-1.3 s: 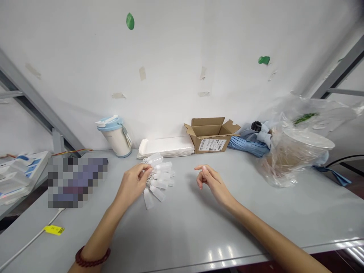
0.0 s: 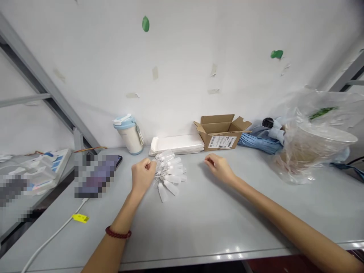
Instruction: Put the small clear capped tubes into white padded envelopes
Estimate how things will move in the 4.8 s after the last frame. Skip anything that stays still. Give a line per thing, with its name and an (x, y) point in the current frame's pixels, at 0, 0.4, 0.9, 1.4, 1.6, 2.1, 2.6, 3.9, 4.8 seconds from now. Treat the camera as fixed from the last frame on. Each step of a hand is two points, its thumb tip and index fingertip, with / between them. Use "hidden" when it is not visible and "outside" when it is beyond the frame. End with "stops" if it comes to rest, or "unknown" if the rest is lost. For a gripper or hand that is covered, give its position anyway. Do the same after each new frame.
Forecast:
white padded envelope: (177, 142) (173, 141) (173, 142) (186, 158) (203, 165) (224, 170) (222, 167) (226, 167) (222, 166)
small clear capped tube: hidden hidden hidden hidden hidden hidden hidden (166, 158) (177, 160)
left hand: (152, 163)/(146, 171) (153, 163)/(147, 171) (149, 152)/(154, 165) (156, 156)/(152, 166) (178, 161)/(173, 171) (192, 174)/(185, 183) (189, 171)/(183, 181) (166, 161)/(163, 164) (174, 161)/(175, 161)
right hand: (205, 160)/(206, 164) (191, 147)/(188, 147) (191, 142)/(190, 146) (204, 168)/(200, 168) (199, 177)/(194, 161) (203, 186)/(196, 159) (205, 174)/(196, 158) (208, 168)/(203, 154) (207, 168)/(202, 155)

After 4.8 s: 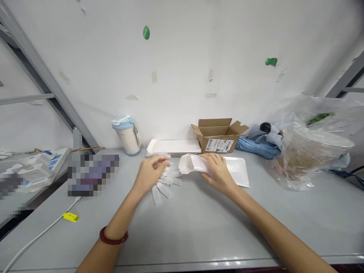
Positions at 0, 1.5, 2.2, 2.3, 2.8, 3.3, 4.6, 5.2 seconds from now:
small clear capped tube: hidden (156, 162) (177, 167) (182, 166) hidden hidden hidden hidden
small clear capped tube: hidden hidden hidden hidden (158, 156) (159, 156) (170, 160) (169, 161)
left hand: (169, 162)/(170, 162) (152, 162)/(152, 166) (173, 165)/(173, 168) (177, 167)/(178, 168) (149, 157)/(151, 159) (154, 157)/(154, 158) (164, 157)/(163, 158) (161, 156)/(161, 156)

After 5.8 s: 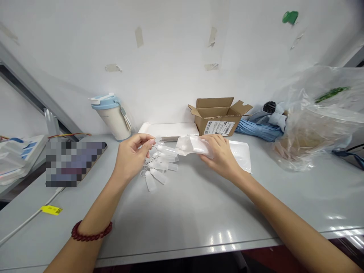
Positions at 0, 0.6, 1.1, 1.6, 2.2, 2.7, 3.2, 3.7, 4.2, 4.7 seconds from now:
white padded envelope: (217, 152) (216, 155) (214, 157) (214, 157) (212, 157) (209, 153) (202, 162) (188, 163) (192, 158) (203, 158)
small clear capped tube: (166, 149) (164, 149) (171, 154) (176, 159) hidden hidden hidden hidden hidden hidden
left hand: (154, 141)/(154, 142) (153, 142)/(154, 143) (164, 145)/(164, 147) (173, 153)/(174, 154) (175, 157)/(180, 156) (177, 157)/(177, 162) (180, 163)/(172, 167) (170, 160)/(169, 161) (172, 151)/(176, 150) (179, 155)/(179, 165)
right hand: (202, 154)/(199, 141) (199, 156)/(196, 144) (197, 159)/(194, 147) (196, 160)/(192, 147) (194, 162)/(187, 151) (192, 161)/(187, 149) (187, 170)/(179, 153) (197, 165)/(179, 148) (198, 164)/(183, 148) (194, 161)/(185, 155)

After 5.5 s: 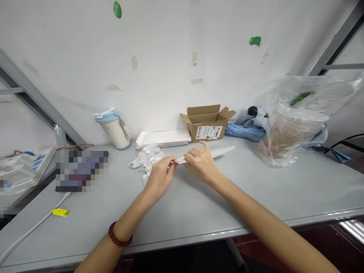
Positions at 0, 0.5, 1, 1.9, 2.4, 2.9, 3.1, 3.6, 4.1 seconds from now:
white padded envelope: (205, 155) (201, 153) (195, 148) (195, 147) (200, 144) stops
white padded envelope: (164, 136) (164, 136) (164, 136) (163, 134) (163, 137) (176, 147) (175, 143) (195, 152) (201, 161)
left hand: (175, 163)/(179, 163) (180, 157)/(182, 155) (184, 157)/(187, 158) (168, 134)/(171, 137) (166, 149)/(170, 143) (187, 166)/(193, 159) (156, 145)/(156, 141) (162, 152)/(160, 142) (176, 158)/(175, 163)
right hand: (184, 157)/(186, 161) (190, 164)/(191, 154) (198, 156)/(192, 155) (194, 153)/(195, 155) (186, 154)/(190, 142) (196, 153)/(189, 149) (199, 150)/(190, 144) (193, 158)/(185, 138) (180, 173)/(177, 143)

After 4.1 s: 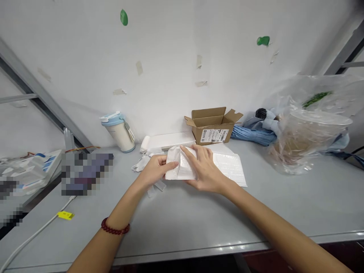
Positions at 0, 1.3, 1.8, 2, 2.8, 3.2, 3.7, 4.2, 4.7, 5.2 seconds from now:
white padded envelope: (206, 166) (209, 163) (207, 162) (208, 164) (213, 162) (211, 164) (211, 166) (208, 166) (213, 160) (212, 165)
small clear capped tube: hidden (152, 152) (167, 155) hidden hidden hidden hidden hidden hidden hidden
small clear capped tube: hidden hidden hidden hidden (160, 161) (165, 154) (172, 158) hidden hidden hidden
left hand: (179, 163)/(179, 168) (146, 150)/(146, 149) (165, 153)/(163, 153) (177, 161)/(178, 159) (153, 166)/(155, 169) (156, 152)/(157, 155) (166, 159)/(170, 161) (172, 162)/(176, 164) (156, 157)/(159, 160) (164, 160)/(165, 167)
right hand: (183, 179)/(181, 147) (191, 166)/(188, 148) (189, 166)/(188, 147) (190, 167)/(188, 152) (193, 163)/(192, 150) (193, 166)/(190, 153) (192, 168)/(187, 155) (189, 171)/(185, 158) (196, 157)/(195, 146) (193, 163)/(191, 151)

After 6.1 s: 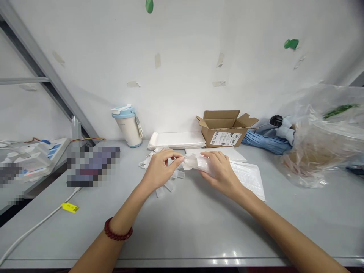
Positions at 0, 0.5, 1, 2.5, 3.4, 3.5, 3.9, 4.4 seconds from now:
white padded envelope: (225, 172) (225, 174) (220, 178) (202, 171) (203, 165) (203, 166) (226, 166) (233, 184)
left hand: (183, 158)/(185, 161) (181, 159)/(181, 158) (188, 171)/(185, 177) (188, 168)/(180, 169) (184, 154)/(186, 171) (184, 153)/(185, 174) (192, 168)/(198, 159) (208, 178)/(206, 176)
right hand: (201, 170)/(199, 156) (199, 173)/(197, 161) (194, 181)/(193, 165) (204, 173)/(190, 157) (210, 169)/(196, 155) (210, 169)/(195, 155) (210, 163)/(201, 157) (199, 168)/(210, 171)

